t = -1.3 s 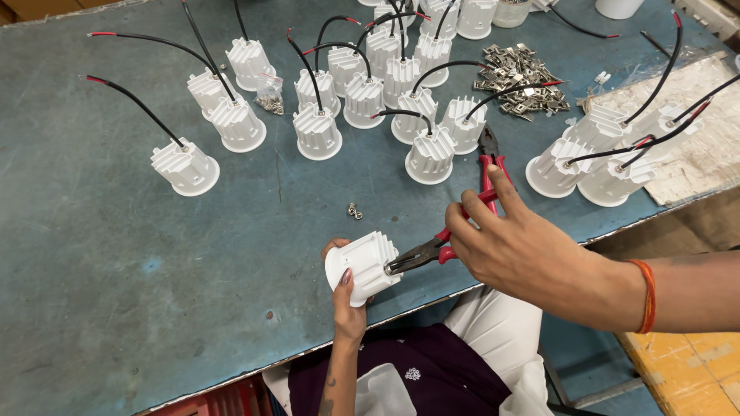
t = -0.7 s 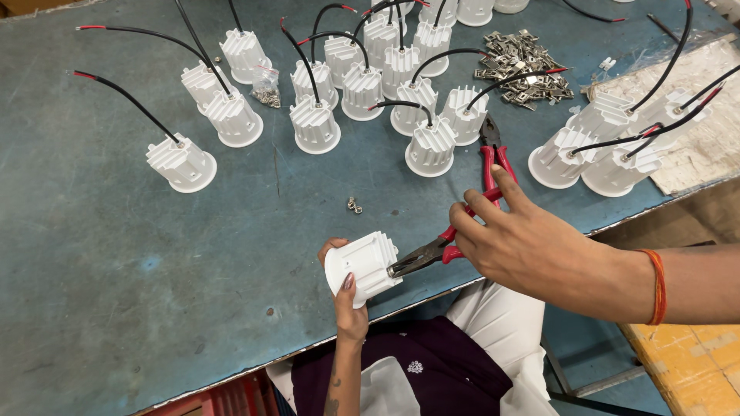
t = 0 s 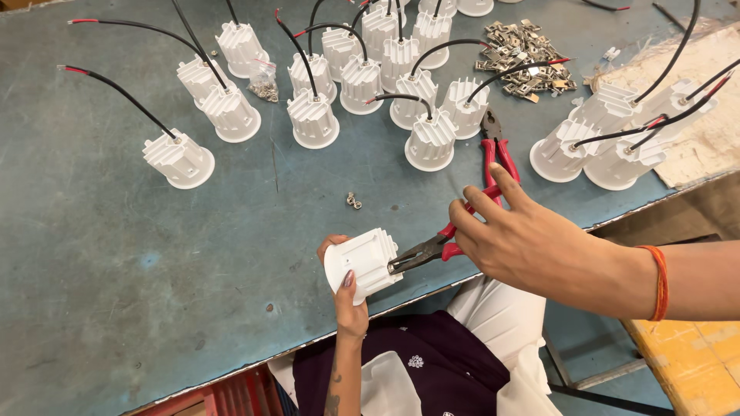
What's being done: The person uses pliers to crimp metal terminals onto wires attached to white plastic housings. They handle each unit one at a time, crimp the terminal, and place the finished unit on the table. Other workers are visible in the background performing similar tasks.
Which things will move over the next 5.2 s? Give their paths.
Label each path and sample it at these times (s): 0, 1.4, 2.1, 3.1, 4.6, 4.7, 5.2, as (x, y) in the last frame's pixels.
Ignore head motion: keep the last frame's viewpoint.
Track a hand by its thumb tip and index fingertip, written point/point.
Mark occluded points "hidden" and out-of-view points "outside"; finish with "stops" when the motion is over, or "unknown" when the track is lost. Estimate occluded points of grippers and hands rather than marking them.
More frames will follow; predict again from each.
red-handled needle-nose pliers: (442, 243) (437, 218) (436, 214) (427, 216) stops
white plastic housing with black wire: (362, 265) (357, 233) (357, 241) stops
left hand: (354, 276)/(341, 240) (345, 242)/(337, 213) (339, 248)/(338, 216) stops
right hand: (488, 249)/(465, 222) (452, 232)/(468, 213) (475, 214)/(463, 185) (460, 203)/(445, 185) (461, 206)/(447, 184) (460, 204)/(446, 181) (453, 203)/(434, 174)

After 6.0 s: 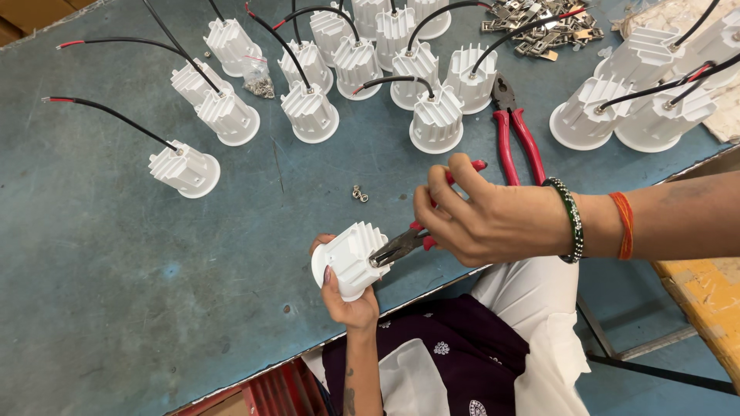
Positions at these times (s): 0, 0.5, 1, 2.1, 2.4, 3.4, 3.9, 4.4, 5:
red-handled needle-nose pliers: (421, 233) (424, 242) (428, 228) (430, 238) (431, 241) (444, 246) (446, 250) (447, 253) (465, 218)
white plastic housing with black wire: (350, 259) (358, 259) (347, 237) (361, 252) (359, 244) (390, 265) (404, 276) (407, 278) (390, 285)
left hand: (328, 270)/(332, 234) (334, 271)/(338, 238) (332, 260)/(329, 226) (340, 270)/(336, 234) (340, 264)/(339, 231) (362, 274)/(362, 244) (370, 281)/(367, 248) (373, 283)/(370, 250) (342, 288)/(350, 250)
right hand: (450, 216)/(447, 186) (465, 218)/(461, 188) (458, 205)/(460, 185) (468, 219)/(455, 196) (455, 218)/(454, 179) (486, 246)/(505, 211) (499, 266)/(529, 232) (493, 278)/(525, 255) (519, 256)/(537, 227)

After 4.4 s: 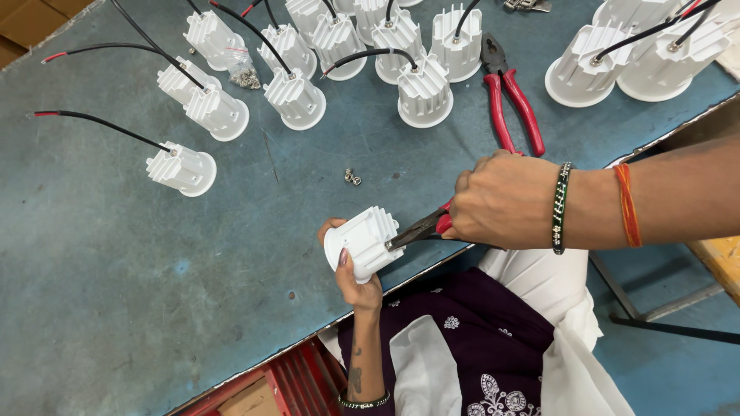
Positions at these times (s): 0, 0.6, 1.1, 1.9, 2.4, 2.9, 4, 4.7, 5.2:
red-handled needle-nose pliers: (441, 222) (459, 186) (445, 152) (429, 134) stops
white plastic housing with black wire: (362, 244) (344, 242) (325, 230) (476, 169) outside outside outside stops
left hand: (348, 254)/(346, 224) (317, 261)/(325, 225) (291, 242)/(309, 202) (400, 142)/(416, 142) (447, 136)/(455, 136) (464, 136)/(468, 135) (379, 195)/(379, 184) (315, 173)/(324, 168) (213, 63)/(178, 56)
right hand: (457, 238)/(487, 213) (480, 214)/(499, 184) (442, 164)/(460, 138) (488, 178)/(522, 122) outside outside (454, 102)/(458, 89) (413, 141)/(429, 116) (432, 128)/(447, 105)

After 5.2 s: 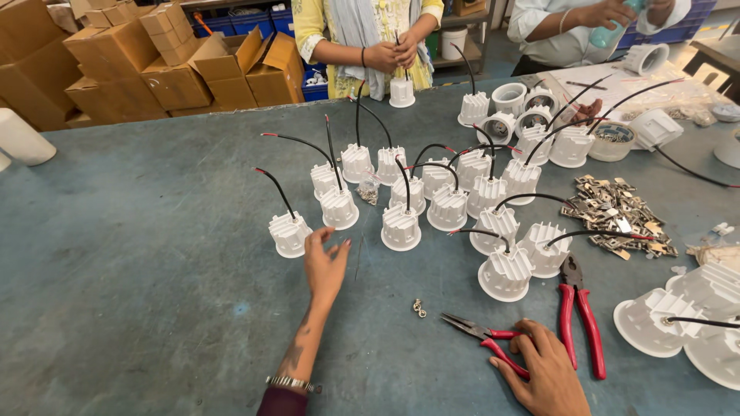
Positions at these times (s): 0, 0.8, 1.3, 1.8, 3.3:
white plastic housing with black wire: (339, 208) (343, 206) (347, 211) (356, 223) (356, 223)
white plastic housing with black wire: (327, 181) (327, 181) (327, 181) (329, 181) (413, 397)
left hand: (349, 233)/(330, 218) (372, 196)/(314, 176) (374, 203)/(326, 177) (353, 168)/(299, 158) outside/(401, 355)
right hand: (493, 362)/(514, 349) (497, 358)/(519, 346) (497, 363)/(519, 351) (489, 353)/(511, 341) (486, 391)/(509, 378)

